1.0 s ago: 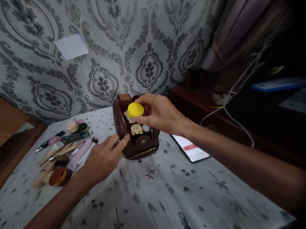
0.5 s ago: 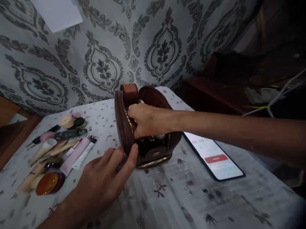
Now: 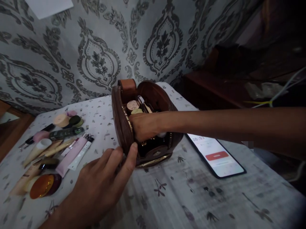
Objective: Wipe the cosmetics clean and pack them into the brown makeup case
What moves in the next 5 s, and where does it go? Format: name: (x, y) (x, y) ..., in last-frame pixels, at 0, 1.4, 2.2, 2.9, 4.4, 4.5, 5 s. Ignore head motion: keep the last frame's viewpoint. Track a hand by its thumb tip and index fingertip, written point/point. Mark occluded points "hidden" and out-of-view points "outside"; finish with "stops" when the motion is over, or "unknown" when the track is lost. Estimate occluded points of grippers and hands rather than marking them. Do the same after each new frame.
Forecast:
left hand: (120, 165)/(134, 146) (121, 166)/(137, 143) (119, 165)/(136, 145) (121, 167)/(137, 145) (120, 167)/(136, 146) (120, 167)/(136, 146) (113, 172)/(129, 150)

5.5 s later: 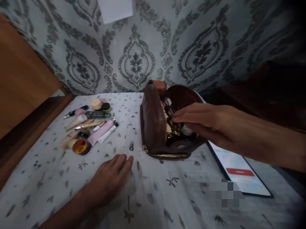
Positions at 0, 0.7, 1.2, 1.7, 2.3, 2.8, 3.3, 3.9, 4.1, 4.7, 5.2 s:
white wipe: hidden hidden hidden (81, 148) (69, 136) (80, 114) hidden hidden hidden hidden hidden
left hand: (125, 169)/(133, 158) (109, 169)/(117, 163) (83, 152)/(89, 146) (85, 150)/(81, 141) (64, 130)/(69, 126) (80, 111)/(83, 108) (94, 118)/(98, 112) unknown
right hand: (184, 122)/(174, 131) (97, 171)/(95, 170) (101, 153)/(101, 149) (102, 155)/(100, 153) stops

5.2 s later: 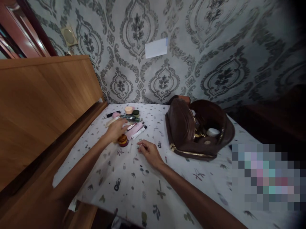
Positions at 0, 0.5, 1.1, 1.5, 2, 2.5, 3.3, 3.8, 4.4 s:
pink cosmetic tube: (135, 130) (142, 134) (153, 140) (156, 151) (142, 160) (155, 150) (158, 160) (156, 164) (157, 165)
white wipe: hidden hidden hidden (152, 143) (135, 149) (145, 141) (151, 142) (146, 147) (152, 150)
left hand: (128, 126)/(127, 124) (144, 124)/(139, 124) (154, 131)/(152, 130) (156, 141)/(161, 137) (144, 140)/(146, 140) (143, 128)/(151, 132) (147, 139)/(155, 134) (148, 136)/(144, 143) (158, 146)/(155, 149)
right hand: (140, 146)/(136, 145) (141, 147)/(137, 145) (148, 144)/(149, 141) (150, 157)/(152, 152) (145, 168)/(139, 152) (150, 155)/(149, 146) (157, 147)/(153, 151) (155, 149)/(150, 153) (156, 149)/(153, 150)

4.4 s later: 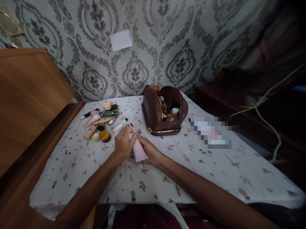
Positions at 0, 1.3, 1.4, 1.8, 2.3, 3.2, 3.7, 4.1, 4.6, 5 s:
pink cosmetic tube: (139, 149) (140, 146) (140, 151) (141, 145) (145, 152) (142, 154) (143, 141) (140, 141) (137, 141) (137, 132)
white wipe: (131, 136) (139, 144) (134, 133) (132, 131) (138, 131) (134, 130) (148, 160) (143, 141) (126, 125) (147, 154)
left hand: (135, 131)/(133, 135) (143, 139)/(144, 139) (136, 129)/(137, 128) (135, 128)/(134, 125) (141, 127)/(141, 125) (137, 126)/(137, 123) (151, 154)/(154, 151) (145, 128)/(144, 126) (127, 116)/(127, 115) (146, 145)/(146, 144)
right hand: (134, 134)/(133, 136) (137, 134)/(135, 139) (135, 135)/(133, 141) (141, 129)/(136, 144) unknown

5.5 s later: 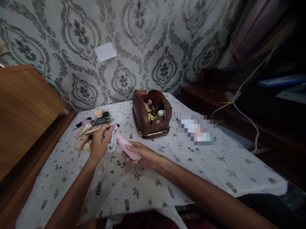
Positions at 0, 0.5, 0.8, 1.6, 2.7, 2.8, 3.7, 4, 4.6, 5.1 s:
pink cosmetic tube: (127, 146) (171, 95) (158, 91) (147, 106) stops
white wipe: (112, 142) (137, 129) hidden hidden hidden hidden hidden hidden hidden hidden
left hand: (112, 127)/(115, 130) (138, 113)/(140, 109) (147, 130)/(153, 121) (147, 136)/(151, 123) (146, 135)/(150, 123) (146, 135)/(150, 123) (144, 138)/(148, 127) (145, 138)/(148, 127) (145, 138)/(149, 128) (147, 136)/(150, 125)
right hand: (125, 145)/(121, 145) (183, 88)/(177, 88) (159, 89)/(164, 90) (149, 103)/(150, 106) (149, 102)/(146, 105) (149, 102)/(146, 105) (150, 103)/(148, 104) (150, 105)/(148, 105) (150, 105)/(148, 106) (150, 101)/(150, 104)

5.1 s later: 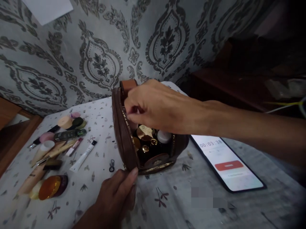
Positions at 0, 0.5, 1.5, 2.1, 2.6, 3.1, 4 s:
pink cosmetic tube: (132, 122) (132, 113) (132, 113) (130, 112) hidden hidden hidden
left hand: (130, 186)/(135, 169) (132, 187)/(136, 169) (132, 186)/(136, 170) (130, 186)/(136, 171) (131, 187)/(137, 170) (132, 186)/(139, 174) (132, 189)/(139, 177)
right hand: (134, 115)/(134, 119) (139, 146)/(139, 149) (131, 147)/(136, 148) (133, 112)/(130, 111) (137, 128)/(131, 127) (131, 148)/(137, 154) (145, 149)/(147, 152)

